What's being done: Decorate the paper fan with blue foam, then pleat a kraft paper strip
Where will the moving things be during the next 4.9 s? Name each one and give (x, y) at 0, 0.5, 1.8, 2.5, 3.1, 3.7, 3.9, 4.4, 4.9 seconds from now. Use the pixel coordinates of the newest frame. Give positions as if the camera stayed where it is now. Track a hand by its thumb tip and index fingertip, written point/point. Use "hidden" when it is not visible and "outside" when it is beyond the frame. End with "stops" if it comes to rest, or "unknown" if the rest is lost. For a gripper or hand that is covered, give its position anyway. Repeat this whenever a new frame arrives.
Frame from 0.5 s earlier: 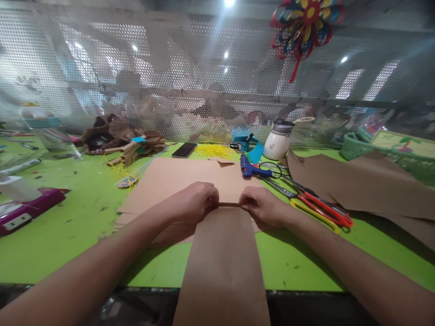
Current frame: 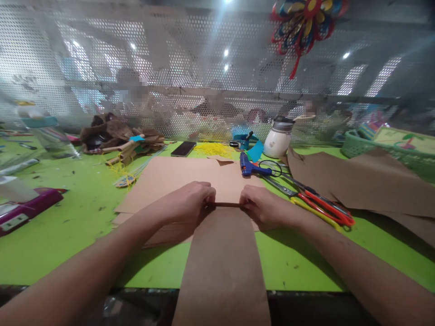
brown kraft paper strip: (223, 263) (222, 261) (225, 256) (225, 249) (226, 249) (230, 251) (233, 251) stops
left hand: (208, 208)/(209, 210) (210, 208)/(207, 212) (222, 205)/(219, 213) (225, 204)/(226, 209) (226, 204)/(222, 211) (224, 206)/(219, 214) (221, 207)/(214, 214) (220, 207)/(217, 214) (225, 206)/(230, 211)
right hand: (246, 207)/(244, 209) (245, 211)/(247, 213) (241, 205)/(231, 198) (239, 205)/(237, 209) (239, 206)/(241, 215) (236, 203)/(236, 213) (238, 202)/(237, 211) (237, 201)/(243, 212) (232, 203)/(233, 213)

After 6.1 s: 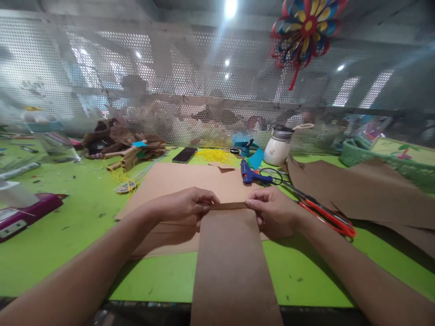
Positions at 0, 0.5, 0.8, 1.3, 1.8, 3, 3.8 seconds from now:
brown kraft paper strip: (233, 263) (265, 256) (218, 244) (234, 266) (226, 269) (242, 273) (249, 283)
left hand: (218, 210)/(218, 215) (230, 217)/(235, 215) (234, 216)/(237, 214) (224, 202)/(224, 208) (216, 211)/(217, 216) (226, 211)/(225, 213) (226, 211)/(226, 212)
right hand: (245, 203)/(251, 213) (249, 214)/(236, 201) (247, 207)/(247, 207) (231, 212)/(234, 218) (234, 212)/(233, 216) (235, 212)/(235, 215) (236, 212)/(237, 216)

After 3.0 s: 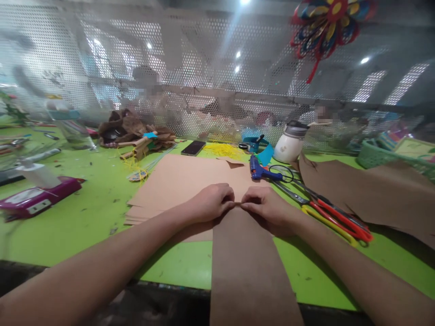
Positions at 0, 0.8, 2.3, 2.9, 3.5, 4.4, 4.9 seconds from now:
brown kraft paper strip: (247, 264) (254, 275) (242, 250) (243, 258) (247, 264) (247, 269) (247, 269)
left hand: (233, 204)/(232, 206) (233, 204)/(233, 205) (231, 202)/(230, 205) (236, 203)/(234, 208) (225, 208)/(226, 212) (227, 209)/(226, 216) (229, 209)/(225, 215)
right hand: (242, 206)/(242, 209) (244, 205)/(244, 210) (243, 204)/(242, 207) (240, 204)/(238, 209) (251, 206)/(248, 210) (258, 211)/(256, 213) (258, 210)/(260, 214)

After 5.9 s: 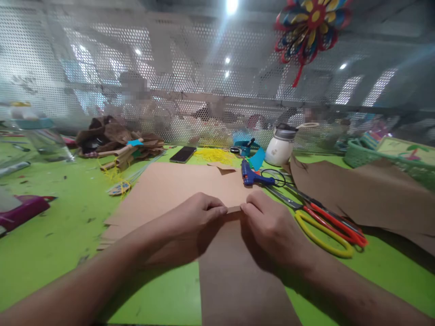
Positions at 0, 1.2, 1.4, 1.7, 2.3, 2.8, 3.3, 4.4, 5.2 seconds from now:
brown kraft paper strip: (238, 270) (240, 262) (244, 262) (243, 262) (249, 260) (251, 259) (251, 258) (250, 255) (236, 268)
left hand: (231, 211)/(221, 225) (233, 216)/(224, 234) (235, 215)/(224, 234) (233, 216)/(232, 230) (229, 214)/(219, 231) (228, 212)/(213, 227) (226, 208)/(212, 224) (232, 205)/(233, 214) (232, 219)/(232, 226)
right hand: (248, 212)/(250, 224) (240, 216)/(239, 217) (240, 212)/(241, 216) (243, 211)/(243, 215) (244, 210)/(246, 214) (250, 202)/(252, 207) (254, 198)/(254, 201) (251, 208)/(245, 214) (236, 216)/(232, 223)

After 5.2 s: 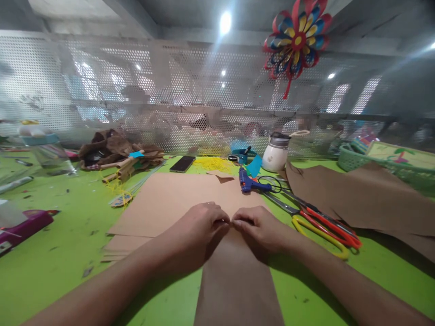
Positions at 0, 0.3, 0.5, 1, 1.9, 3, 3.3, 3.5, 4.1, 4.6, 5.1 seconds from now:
brown kraft paper strip: (237, 275) (245, 276) (241, 276) (231, 273) (235, 275) (234, 277) (234, 277) (233, 276) (226, 270) (216, 241) (219, 235)
left hand: (232, 226)/(232, 233) (228, 222)/(229, 230) (225, 222)/(226, 228) (227, 222)/(223, 229) (221, 223)/(221, 230) (219, 231)/(219, 238) (216, 232)/(219, 237) (215, 236)/(218, 238) (217, 233)/(219, 235) (225, 211)/(221, 226) (231, 218)/(219, 225)
right hand: (235, 223)/(232, 230) (242, 223)/(242, 228) (240, 223)/(238, 228) (239, 225)/(237, 229) (236, 223)/(236, 228) (250, 227)/(249, 231) (252, 232)/(249, 231) (250, 234)/(247, 232) (245, 225)/(243, 226) (238, 221)/(237, 230) (236, 220)/(232, 224)

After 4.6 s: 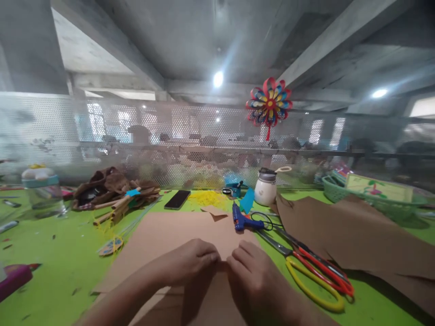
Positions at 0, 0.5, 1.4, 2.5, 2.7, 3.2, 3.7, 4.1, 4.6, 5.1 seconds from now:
brown kraft paper strip: (214, 295) (217, 287) (228, 303) (235, 317) (236, 319) (233, 314) (236, 311) (241, 313) (249, 309) (238, 313)
left hand: (222, 258)/(219, 275) (228, 267)/(216, 275) (224, 273)/(228, 279) (231, 274)/(232, 285) (232, 275)/(229, 290) (232, 268)/(226, 282) (223, 270)/(215, 281) (220, 271)/(210, 281) (220, 259)/(204, 276) (215, 259)/(211, 269)
right hand: (235, 269)/(235, 280) (233, 267)/(230, 273) (233, 262)/(244, 277) (238, 271)/(238, 281) (238, 273)/(239, 287) (239, 265)/(245, 277) (242, 255)/(251, 271) (243, 251)/(252, 264) (247, 246)/(253, 256) (246, 247)/(255, 261)

